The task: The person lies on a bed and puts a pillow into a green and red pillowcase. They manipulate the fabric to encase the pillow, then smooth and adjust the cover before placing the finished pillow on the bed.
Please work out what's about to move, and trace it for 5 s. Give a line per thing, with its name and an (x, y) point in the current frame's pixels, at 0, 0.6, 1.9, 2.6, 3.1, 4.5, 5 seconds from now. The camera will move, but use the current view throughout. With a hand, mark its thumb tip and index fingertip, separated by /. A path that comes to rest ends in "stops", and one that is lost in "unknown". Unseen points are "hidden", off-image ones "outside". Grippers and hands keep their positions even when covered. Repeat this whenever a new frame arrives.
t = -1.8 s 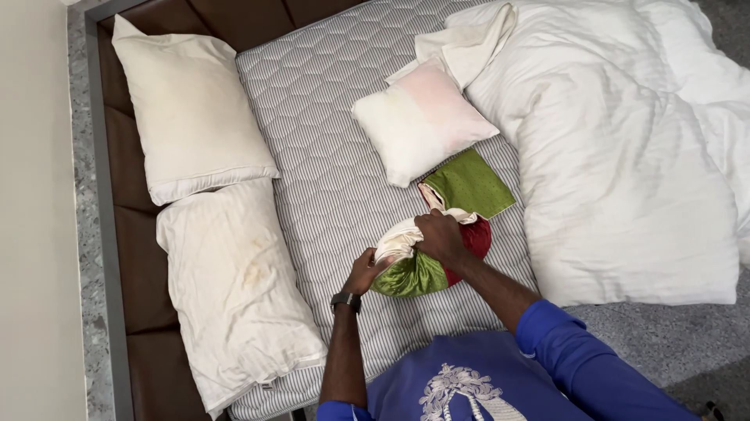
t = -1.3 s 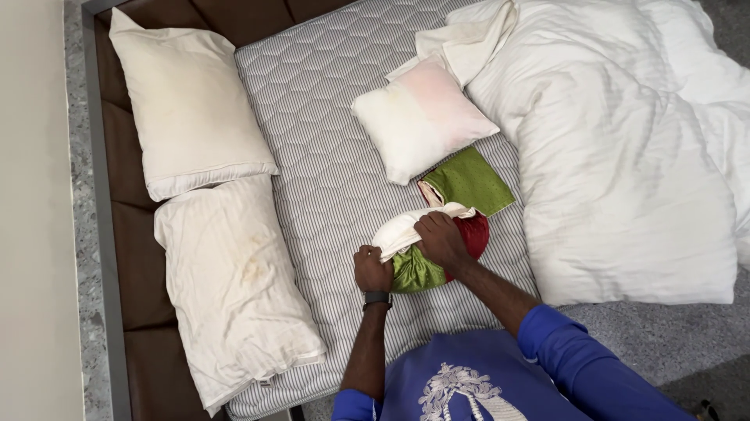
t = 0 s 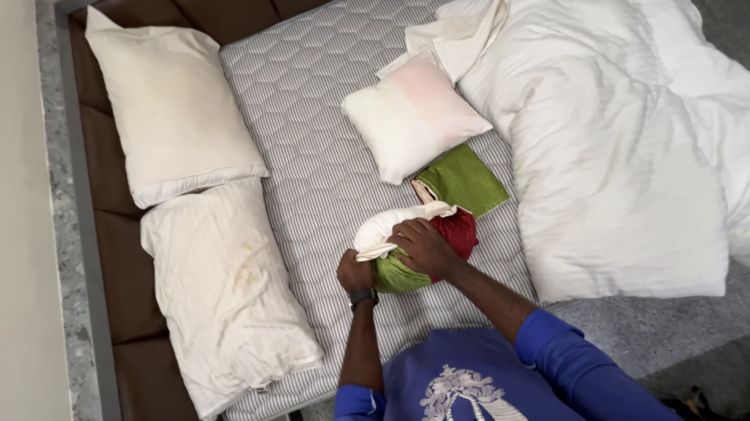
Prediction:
left hand: (364, 253)/(361, 259) (363, 255)/(358, 262) (373, 271)/(364, 273) (373, 256)/(346, 249) (348, 245)/(347, 238) (347, 240)/(344, 231) (424, 234)/(413, 210)
right hand: (397, 253)/(392, 240) (401, 261)/(392, 246) (402, 248)/(400, 249) (405, 250)/(387, 243) (404, 268)/(392, 257) (424, 266)/(406, 251) (427, 264)/(412, 251)

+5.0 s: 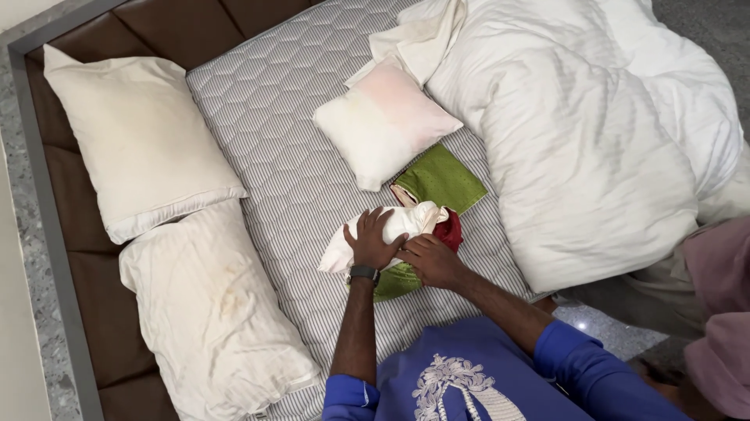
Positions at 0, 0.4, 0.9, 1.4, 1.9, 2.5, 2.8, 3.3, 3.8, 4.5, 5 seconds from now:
green and red pillowcase: (408, 267) (404, 267) (408, 268) (409, 274) (414, 273) (397, 281) (401, 264) (403, 234) (373, 257) (394, 229) (376, 233)
small white and pink cushion: (377, 236) (374, 239) (385, 240) (383, 240) (385, 239) (354, 243) (342, 259) (368, 274) (327, 283) (349, 267) (355, 285)
left hand: (405, 233)/(392, 211) (398, 229)/(383, 219) (390, 221)/(381, 222) (377, 218)/(368, 222) (408, 228)/(371, 212) (404, 231)/(385, 225) (382, 220)/(373, 225) (367, 246)/(353, 233) (348, 297)/(338, 258) (357, 271)/(348, 261) (341, 283)/(327, 274)
right hand: (411, 263)/(395, 251) (416, 269)/(404, 234) (424, 242)/(422, 243) (428, 260)/(427, 262) (438, 230)/(454, 216) (420, 252)/(421, 250) (425, 239)/(428, 245) (383, 248)/(383, 233) (371, 226)/(368, 184) (358, 263)/(351, 239) (379, 224)/(377, 196)

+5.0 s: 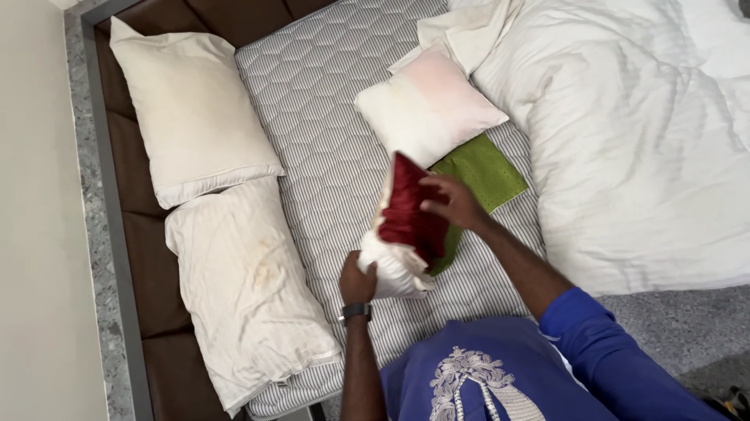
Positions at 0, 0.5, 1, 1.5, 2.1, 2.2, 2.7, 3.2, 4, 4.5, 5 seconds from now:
green and red pillowcase: (415, 218) (393, 222) (380, 211) (408, 238) (423, 274) (409, 283) (415, 294) (411, 301) (417, 265) (410, 258) (405, 260)
small white and pink cushion: (389, 267) (396, 281) (419, 274) (408, 234) (412, 225) (400, 223) (387, 228) (397, 235) (389, 207) (375, 207) (372, 201)
left hand: (375, 264)/(362, 254) (377, 261)/(345, 254) (375, 272)/(356, 257) (325, 267)/(343, 249) (391, 273)/(376, 249) (439, 298)/(412, 246) (443, 285)/(405, 235) (447, 292)/(420, 244) (393, 238)/(386, 241) (364, 241)/(359, 247) (376, 232)/(378, 226)
right hand: (419, 209)/(420, 181) (431, 230)/(445, 221) (462, 189)/(446, 221) (484, 170)/(457, 189) (467, 218)/(453, 222) (449, 235)/(434, 223) (433, 259)/(420, 218) (445, 272)/(440, 250) (412, 228)/(410, 220) (396, 246)/(397, 208) (414, 267)/(391, 209)

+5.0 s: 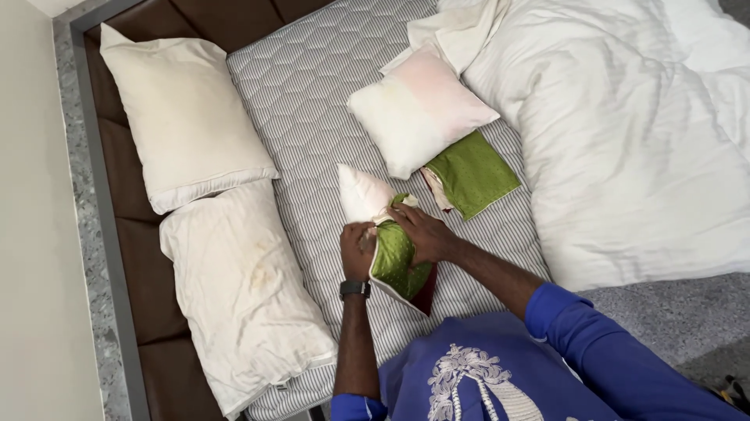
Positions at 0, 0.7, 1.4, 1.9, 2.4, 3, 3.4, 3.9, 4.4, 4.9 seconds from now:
green and red pillowcase: (402, 257) (407, 272) (417, 265) (431, 260) (441, 260) (434, 250) (424, 241) (424, 240) (428, 236) (399, 218)
small white and pink cushion: (368, 199) (373, 210) (379, 210) (401, 202) (415, 200) (391, 195) (395, 176) (400, 173) (379, 176) (383, 234)
left hand: (373, 230)/(374, 224) (386, 252)/(376, 241) (386, 243)/(377, 238) (416, 236)/(408, 225) (435, 263)/(410, 241) (401, 239)/(403, 246) (408, 231)/(382, 207) (419, 234)/(395, 215) (403, 224)/(388, 212) (358, 229)/(330, 226)
right hand: (411, 263)/(386, 206) (403, 247)/(390, 228) (377, 278)/(376, 222) (419, 264)/(423, 227) (455, 255)/(440, 219) (426, 224)/(425, 205) (433, 238)/(411, 196) (423, 217)/(421, 192) (421, 210)/(418, 193) (414, 220)/(422, 187)

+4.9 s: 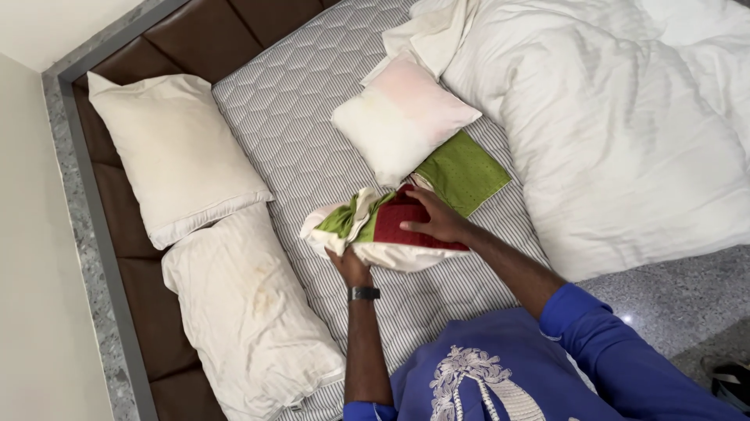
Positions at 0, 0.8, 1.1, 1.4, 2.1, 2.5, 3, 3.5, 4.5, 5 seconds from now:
green and red pillowcase: (387, 227) (383, 240) (382, 235) (365, 215) (382, 208) (375, 221) (373, 212) (381, 240) (410, 218) (395, 250)
small white and pink cushion: (375, 243) (388, 258) (401, 271) (405, 258) (392, 262) (374, 244) (401, 198) stops
left hand: (349, 242)/(322, 242) (375, 240)/(363, 258) (366, 233)/(365, 253) (388, 226)/(351, 238) (394, 232)/(384, 224) (386, 233)/(356, 216) (299, 258)/(310, 228) (381, 242)/(376, 220) (336, 229)/(327, 237) (356, 227)/(374, 233)
right hand: (399, 227)/(404, 194) (409, 237)/(422, 229) (407, 230)/(419, 221) (398, 216)/(402, 194) (412, 226)/(410, 190) (408, 234)/(393, 219) (437, 183)/(449, 182) (414, 253)/(400, 234) (476, 166)/(469, 172) (434, 207)/(428, 188)

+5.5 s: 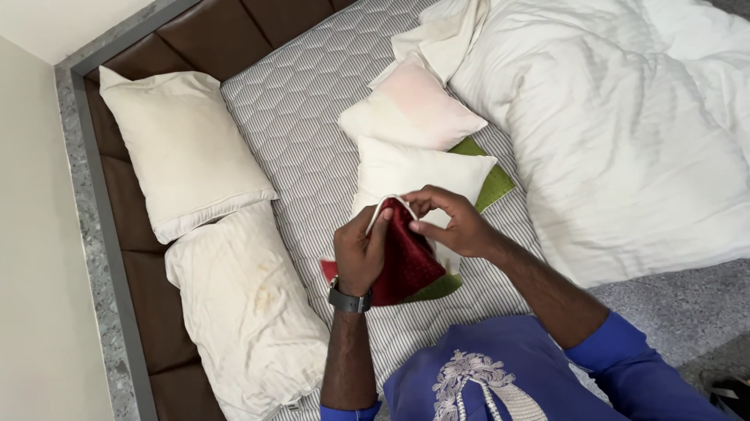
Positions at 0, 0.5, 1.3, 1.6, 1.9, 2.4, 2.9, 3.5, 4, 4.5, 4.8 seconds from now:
green and red pillowcase: (396, 260) (400, 234) (474, 244) (503, 246) stops
small white and pink cushion: (420, 189) (420, 189) (420, 189) (420, 189) (420, 189) (338, 199) (301, 238) (347, 233) (382, 194) (368, 98) (359, 40)
left hand: (387, 210)/(394, 218) (356, 210)/(369, 208) (387, 219)/(387, 234) (375, 240)/(369, 230) (367, 261)/(361, 258) (413, 275)/(365, 252) (324, 272)/(309, 272) (344, 279)/(358, 275) (381, 248)/(350, 246) (389, 186)/(334, 158) (371, 140)/(321, 118)
right hand: (411, 225)/(403, 200) (451, 234)/(448, 226) (586, 228)/(590, 228) (588, 171)/(593, 162) (477, 192)/(491, 183) (380, 214)/(407, 226) (401, 204)/(404, 194) (422, 196)/(429, 189) (493, 162)/(471, 159) (476, 140)/(483, 130) (471, 95)/(478, 89)

